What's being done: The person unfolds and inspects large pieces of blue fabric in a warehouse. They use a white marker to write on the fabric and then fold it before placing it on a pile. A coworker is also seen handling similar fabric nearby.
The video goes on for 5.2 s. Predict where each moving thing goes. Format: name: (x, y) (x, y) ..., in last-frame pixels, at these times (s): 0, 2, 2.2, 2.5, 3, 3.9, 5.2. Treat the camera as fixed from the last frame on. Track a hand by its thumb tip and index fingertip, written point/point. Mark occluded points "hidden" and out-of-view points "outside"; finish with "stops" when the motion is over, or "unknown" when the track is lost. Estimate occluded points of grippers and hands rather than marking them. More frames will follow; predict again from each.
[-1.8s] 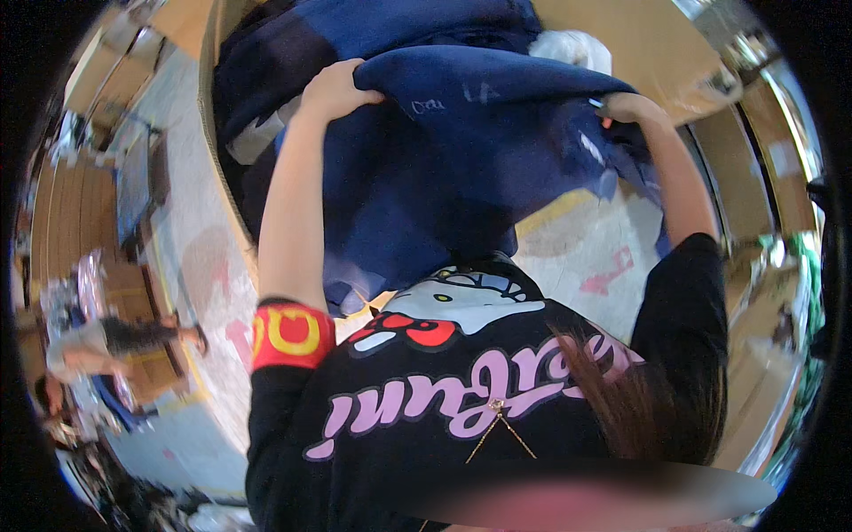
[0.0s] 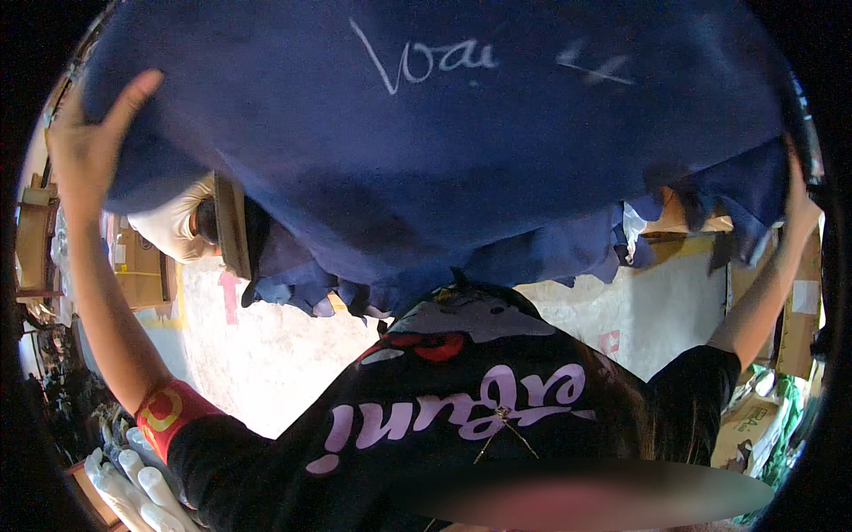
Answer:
large blue fabric sheet with chalk writing: (439, 133) (482, 29) outside (513, 187) (474, 182) (499, 112) (469, 133)
white chalk marker: hidden hidden hidden hidden (632, 227) hidden (634, 156)

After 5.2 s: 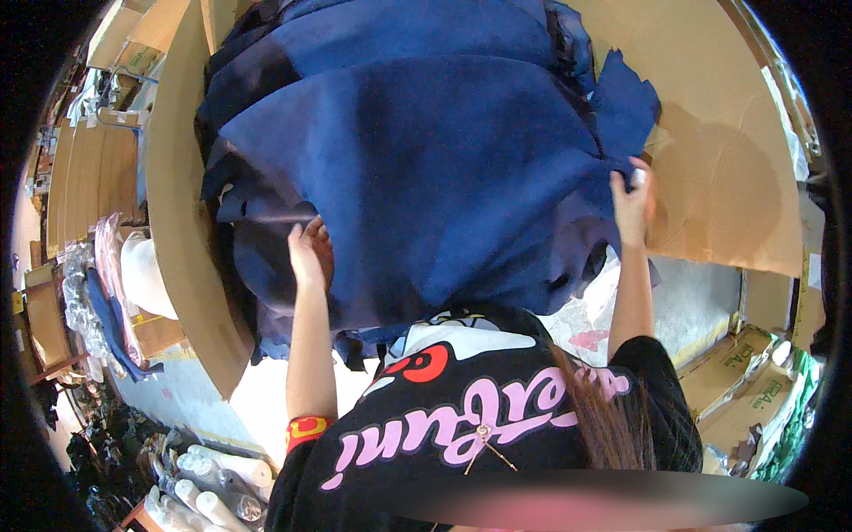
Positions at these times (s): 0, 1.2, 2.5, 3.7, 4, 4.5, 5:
large blue fabric sheet with chalk writing: (433, 186) (395, 174) (422, 210) (438, 172) (431, 145) (434, 139) (445, 136)
white chalk marker: (638, 178) hidden (692, 224) (603, 165) (612, 173) (586, 166) (646, 188)
right hand: (615, 171)/(631, 163) outside (658, 205)/(664, 213) (583, 159)/(591, 164) (590, 156)/(599, 167) (568, 147)/(579, 170) (568, 146)/(573, 155)

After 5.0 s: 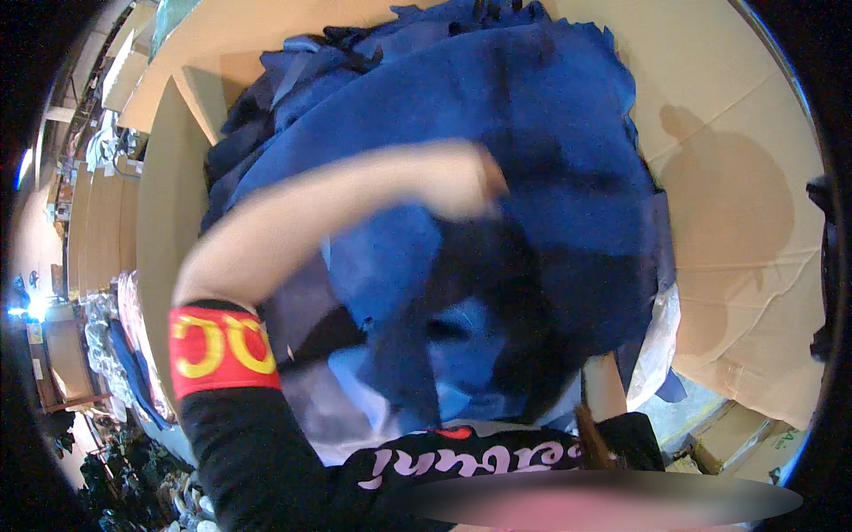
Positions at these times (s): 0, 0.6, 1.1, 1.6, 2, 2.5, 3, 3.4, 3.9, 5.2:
large blue fabric sheet with chalk writing: (466, 233) (473, 336) (487, 355) (414, 467) (387, 156) (446, 181) (430, 182) (431, 516) (498, 337) (460, 364)
white chalk marker: (686, 305) (774, 372) (767, 415) (758, 447) hidden (631, 306) (764, 248) hidden (806, 353) (785, 282)
left hand: (477, 191)/(484, 173) (383, 442)/(406, 451) (379, 457)/(394, 463) outside/(161, 525) unknown
right hand: (603, 247)/(608, 255) (750, 358)/(751, 344) unknown

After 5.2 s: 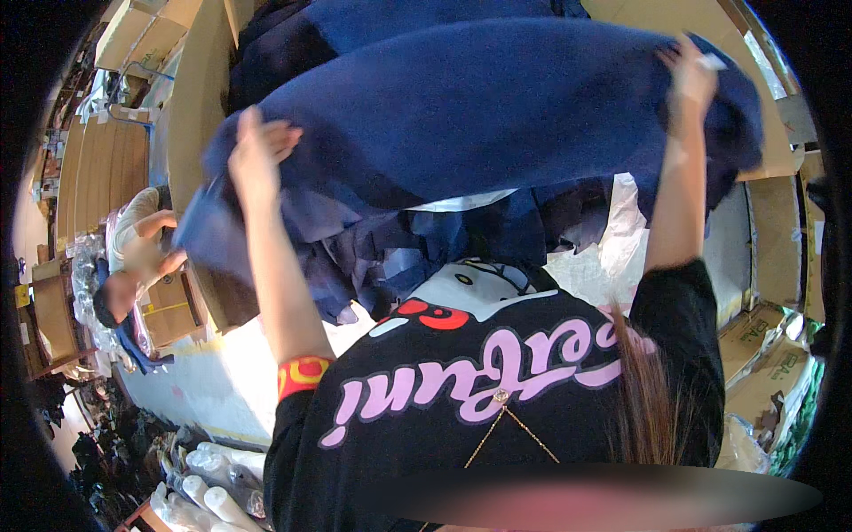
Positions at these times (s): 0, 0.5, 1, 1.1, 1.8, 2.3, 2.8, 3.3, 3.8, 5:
large blue fabric sheet with chalk writing: (473, 113) (454, 149) stops
white chalk marker: (712, 63) (467, 149) (445, 142) (447, 150) (480, 139) (488, 136) (501, 128) (504, 134) (515, 120) (545, 116)
left hand: (249, 115)/(280, 124) (364, 193)/(337, 171) unknown
right hand: (685, 38)/(677, 36) (467, 153)/(468, 149) (443, 146)/(447, 144) (443, 153)/(448, 151) (471, 141)/(479, 139) (483, 136)/(489, 134) (495, 126)/(502, 124) (498, 134)/(505, 134) (509, 118)/(516, 117) (535, 114)/(543, 116)

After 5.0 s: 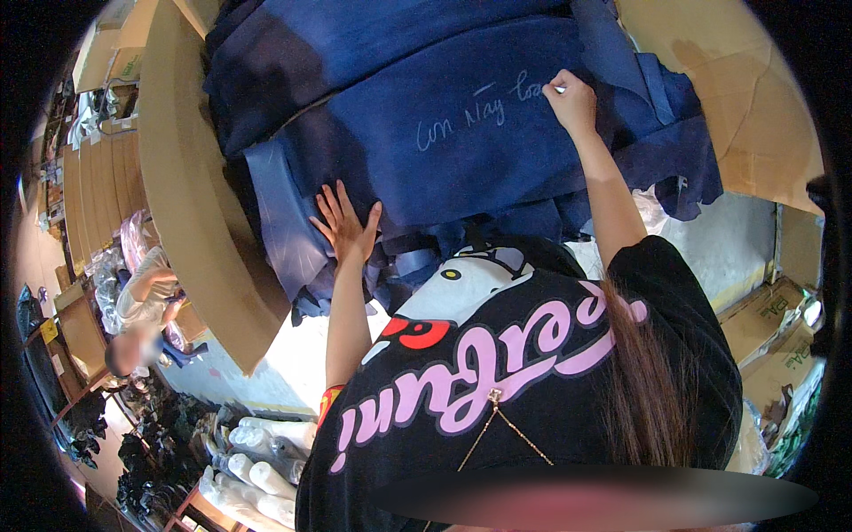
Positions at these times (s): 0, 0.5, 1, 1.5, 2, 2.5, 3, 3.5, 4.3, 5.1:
white chalk marker: (555, 89) (555, 113) (581, 82) (545, 167) (428, 249) (354, 376) hidden hidden hidden hidden
right hand: (543, 87)/(552, 88) (544, 104)/(552, 105) (566, 80)/(574, 82) (555, 165)/(549, 166) (430, 246)/(418, 251) (355, 381)/(360, 378) (301, 354)/(311, 355) (270, 315)/(275, 307) (193, 312)/(196, 309) (148, 313)/(149, 311)

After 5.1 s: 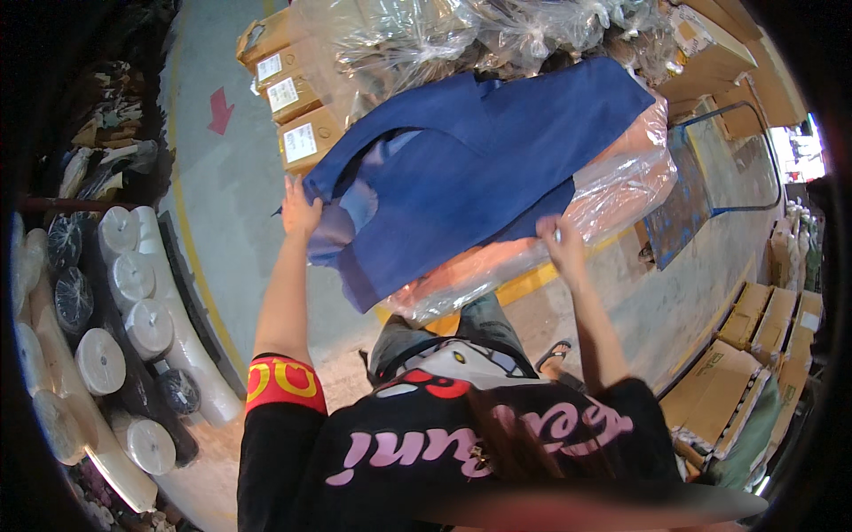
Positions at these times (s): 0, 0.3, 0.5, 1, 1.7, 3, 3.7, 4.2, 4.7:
blue fabric sheet: (466, 166) (479, 160) (482, 166) (508, 177) (524, 182) (515, 3) outside (593, 21) (481, 53)
left hand: (317, 201)/(296, 177) (337, 175)/(310, 147) (349, 175)/(325, 146) (328, 166)/(317, 153) (261, 288)/(267, 272) unknown
right hand: (540, 226)/(541, 227) (502, 77)/(500, 77) (510, 114)/(522, 114) (592, 168)/(605, 134) (593, 174)/(587, 161) unknown

